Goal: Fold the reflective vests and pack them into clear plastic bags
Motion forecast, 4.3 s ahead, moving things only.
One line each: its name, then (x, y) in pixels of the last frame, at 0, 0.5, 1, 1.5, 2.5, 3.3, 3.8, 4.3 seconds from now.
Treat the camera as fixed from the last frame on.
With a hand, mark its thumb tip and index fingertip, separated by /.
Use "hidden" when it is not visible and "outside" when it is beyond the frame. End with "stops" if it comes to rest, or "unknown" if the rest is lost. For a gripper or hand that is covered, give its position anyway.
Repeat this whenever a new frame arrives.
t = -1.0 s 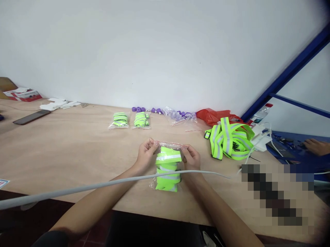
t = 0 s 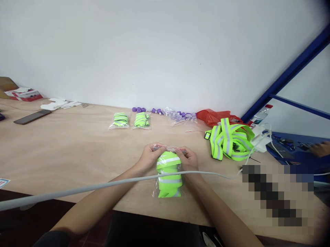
clear plastic bag with folded neon vest: (169, 172) (167, 168) (163, 157) (164, 151) (158, 122) stops
neon reflective strap vest with black buckles: (228, 141) (228, 141) (228, 141) (228, 141) (228, 141) (217, 145) (178, 168) (178, 166)
left hand: (168, 147)/(166, 150) (164, 144)/(162, 147) (157, 146)/(168, 147) (168, 167)/(174, 152) (164, 136)/(167, 130) (172, 153)/(174, 147) (173, 158)/(175, 148) (155, 142)/(162, 126)
right hand: (175, 149)/(175, 154) (173, 150)/(170, 148) (174, 151)/(173, 146) (175, 150)/(175, 148) (179, 148)/(176, 149) (197, 152)/(193, 141) (182, 176)/(175, 169) (197, 168)/(194, 165)

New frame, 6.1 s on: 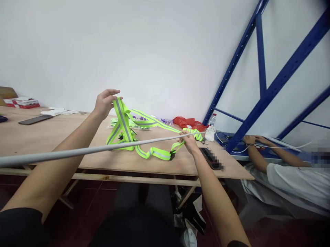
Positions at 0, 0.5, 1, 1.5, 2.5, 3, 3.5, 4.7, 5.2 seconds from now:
neon reflective strap vest with black buckles: (135, 134) (142, 143) (146, 142) (146, 140) (146, 140) (146, 140) (148, 137) (146, 125) (148, 134)
left hand: (118, 98)/(118, 93) (132, 124)/(131, 121) (124, 148)/(126, 143) (127, 147)/(127, 141) (129, 147)/(129, 142) (124, 141)/(125, 135) (127, 135)/(126, 135) (107, 112)/(105, 116) (104, 114)/(102, 119)
right hand: (179, 133)/(182, 134) (177, 141)/(177, 139) (171, 158)/(175, 145) (171, 155)/(175, 144) (174, 154)/(186, 146) (176, 158)/(183, 146) (181, 151)/(185, 141) (179, 133)/(180, 130) unknown

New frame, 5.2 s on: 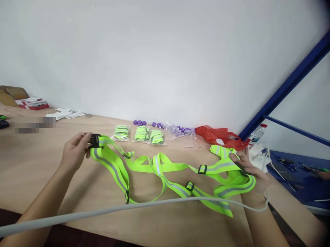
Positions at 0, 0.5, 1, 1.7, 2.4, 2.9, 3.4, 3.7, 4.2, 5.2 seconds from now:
neon reflective strap vest with black buckles: (161, 172) (161, 177) (161, 175) (161, 172) (164, 181) (163, 183) (162, 186) (162, 183) (164, 176) (170, 181)
left hand: (93, 133)/(93, 138) (127, 146)/(129, 142) (148, 168)/(150, 164) (145, 151)/(149, 152) (146, 168)/(148, 164) (141, 165)/(137, 165) (133, 172)/(139, 165) (139, 158)/(139, 152) (137, 147)/(133, 144) (169, 158)/(167, 155)

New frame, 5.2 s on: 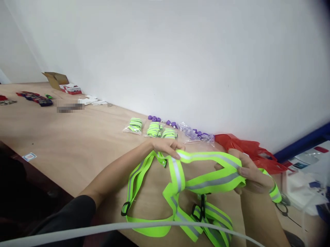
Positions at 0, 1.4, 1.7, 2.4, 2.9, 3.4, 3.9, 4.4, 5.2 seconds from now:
neon reflective strap vest with black buckles: (178, 189) (171, 177) (169, 178) (173, 192) (184, 172) (177, 162) (157, 146) (160, 163) (182, 182)
left hand: (181, 163)/(178, 159) (146, 84)/(145, 93) (161, 102)/(180, 102) (226, 114)/(217, 133) (187, 139)/(175, 154) (189, 80)/(185, 97) (202, 38)/(180, 52) (183, 54)/(166, 60) (160, 35)/(184, 43)

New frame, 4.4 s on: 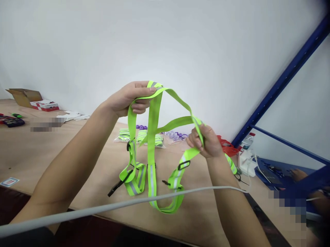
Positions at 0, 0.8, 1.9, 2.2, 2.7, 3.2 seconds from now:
neon reflective strap vest with black buckles: (154, 148) (166, 152) (159, 171) stops
left hand: (159, 90)/(151, 93) (146, 80)/(159, 85) (175, 206)/(184, 194) (173, 207)/(185, 193) unknown
right hand: (201, 123)/(197, 140) (243, 113)/(232, 133) (184, 175)/(186, 175) (191, 175)/(190, 177) (201, 169)/(202, 169) (208, 169)/(208, 165)

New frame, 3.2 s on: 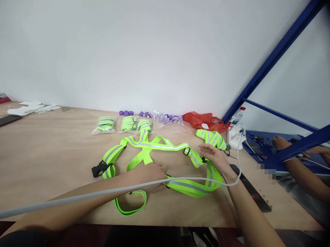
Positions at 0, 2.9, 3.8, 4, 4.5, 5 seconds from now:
right hand: (200, 151)/(200, 146) (197, 166)/(193, 162) (231, 151)/(226, 151) (228, 150)/(228, 150) (218, 151)/(224, 155) (220, 156)/(225, 162)

